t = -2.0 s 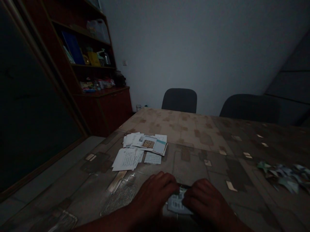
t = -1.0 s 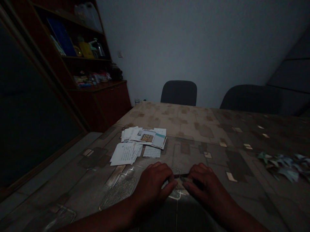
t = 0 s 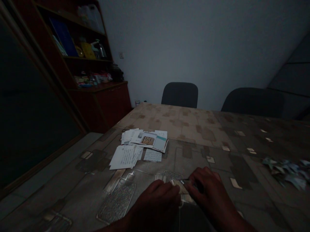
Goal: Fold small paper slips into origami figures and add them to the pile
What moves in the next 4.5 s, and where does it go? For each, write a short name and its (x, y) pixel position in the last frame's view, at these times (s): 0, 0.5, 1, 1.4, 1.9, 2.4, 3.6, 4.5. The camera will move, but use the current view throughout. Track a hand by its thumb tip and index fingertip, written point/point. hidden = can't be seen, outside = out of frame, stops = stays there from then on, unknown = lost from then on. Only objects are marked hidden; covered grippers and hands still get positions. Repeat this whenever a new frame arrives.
left hand: (175, 202)/(180, 203) (172, 205)/(181, 196) (175, 209)/(181, 195) (175, 210)/(180, 194) (175, 204)/(181, 193) (169, 212)/(174, 197) (170, 205)/(182, 194) (172, 196)/(175, 192)
right hand: (187, 184)/(191, 188) (186, 183)/(191, 189) (186, 182)/(191, 188) (186, 182)/(190, 187) (189, 201)/(183, 196) (195, 195)/(191, 197) (195, 185)/(191, 169) (195, 186)/(188, 172)

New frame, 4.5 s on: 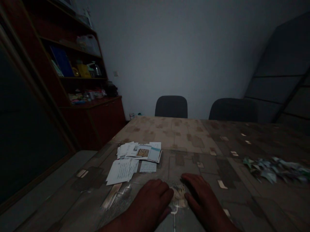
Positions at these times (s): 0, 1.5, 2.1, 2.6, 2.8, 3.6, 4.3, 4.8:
left hand: (168, 205)/(171, 200) (163, 181)/(167, 184) (164, 187)/(167, 191) (166, 190)/(168, 193) (162, 178)/(162, 181) (170, 192)/(172, 177) (179, 200)/(179, 198) (174, 201)/(170, 206)
right hand: (189, 193)/(181, 179) (187, 190)/(190, 201) (194, 189)/(196, 196) (184, 191)/(186, 199) (188, 184)/(192, 193) (184, 195)/(183, 191) (187, 195)/(182, 196) (194, 204)/(179, 201)

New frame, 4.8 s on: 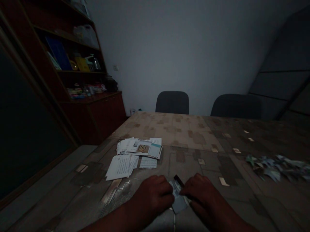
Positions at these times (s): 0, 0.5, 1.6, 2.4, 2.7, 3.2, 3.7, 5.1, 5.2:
small printed paper slip: (178, 196) (177, 194) (177, 189) (177, 188) (176, 188) (176, 189) (177, 186) (174, 190) (173, 190)
left hand: (175, 198)/(170, 202) (172, 203)/(170, 201) (169, 190)/(167, 192) (169, 189)/(166, 191) (168, 189)/(166, 191) (167, 190)/(164, 186) (172, 195)/(169, 190) (165, 190)/(163, 188) (163, 188)/(164, 188)
right hand: (194, 201)/(180, 198) (187, 202)/(181, 200) (183, 182)/(188, 192) (185, 183)/(188, 191) (186, 186)/(188, 191) (185, 186)/(188, 191) (188, 188)/(188, 192) (181, 185)/(187, 191) (181, 186)/(187, 191)

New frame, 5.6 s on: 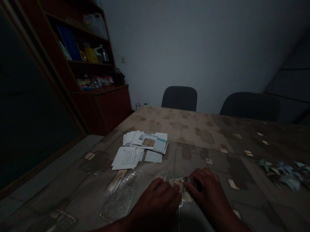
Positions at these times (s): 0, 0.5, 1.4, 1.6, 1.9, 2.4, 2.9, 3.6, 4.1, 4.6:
left hand: (178, 211)/(182, 199) (177, 209)/(182, 194) (176, 210)/(180, 194) (174, 216)/(179, 195) (169, 215)/(179, 195) (168, 217)/(180, 197) (173, 212)/(185, 193) (161, 204)/(173, 197) (162, 198)/(174, 188) (173, 185)/(171, 184)
right hand: (186, 183)/(192, 189) (185, 182)/(191, 188) (186, 198)/(184, 196) (191, 195)/(187, 198) (186, 190)/(188, 191) (195, 187)/(193, 181) (192, 185)/(191, 178) (191, 184)/(188, 178) (187, 183)/(188, 187) (193, 190)/(193, 195)

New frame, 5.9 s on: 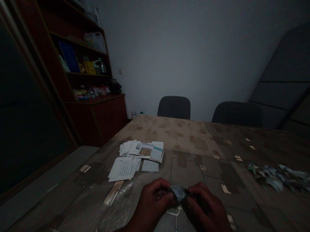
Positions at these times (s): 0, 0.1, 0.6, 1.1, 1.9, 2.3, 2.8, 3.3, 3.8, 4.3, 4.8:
small printed paper slip: (179, 194) (177, 192) (177, 196) (177, 192) (182, 191) (180, 198) (180, 199) (179, 200) (180, 198) (180, 199) (179, 203)
left hand: (177, 195)/(172, 195) (177, 193)/(171, 193) (173, 204)/(174, 198) (171, 201)/(169, 192) (173, 194)/(172, 195) (175, 199)/(177, 204) (177, 201)/(181, 207) (175, 205)/(178, 207) (179, 205)/(178, 207) (180, 205)/(176, 213) (174, 202)/(174, 208)
right hand: (187, 198)/(185, 200) (186, 197)/(185, 198) (183, 201)/(184, 208) (184, 198)/(188, 209) (189, 195)/(188, 203) (184, 204)/(187, 210) (183, 201)/(186, 209) (184, 201)/(185, 198) (184, 198)/(187, 206) (187, 196)/(188, 205) (184, 201)/(184, 202)

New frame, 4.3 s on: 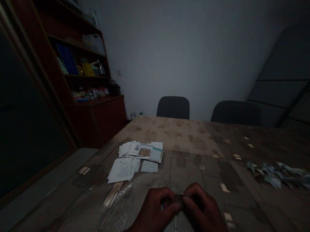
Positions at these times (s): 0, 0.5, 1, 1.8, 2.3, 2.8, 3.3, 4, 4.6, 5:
small printed paper slip: (179, 198) (178, 202) (179, 208) (178, 204) (177, 204) (182, 203) (183, 214) (185, 216) (184, 217) (181, 215)
left hand: (179, 205)/(176, 212) (174, 202)/(174, 208) (173, 209)/(175, 214) (172, 202)/(177, 206) (169, 202)/(174, 205) (174, 201)/(176, 202) (175, 214)/(179, 215) (180, 218)/(177, 223) (178, 226)/(180, 228) (177, 227)/(178, 228)
right hand: (186, 195)/(187, 205) (184, 200)/(183, 202) (187, 204)/(184, 212) (182, 202)/(184, 208) (184, 200)/(185, 207) (187, 194)/(190, 202) (184, 201)/(184, 205) (184, 203)/(184, 205) (182, 202)/(183, 203) (185, 211)/(184, 204)

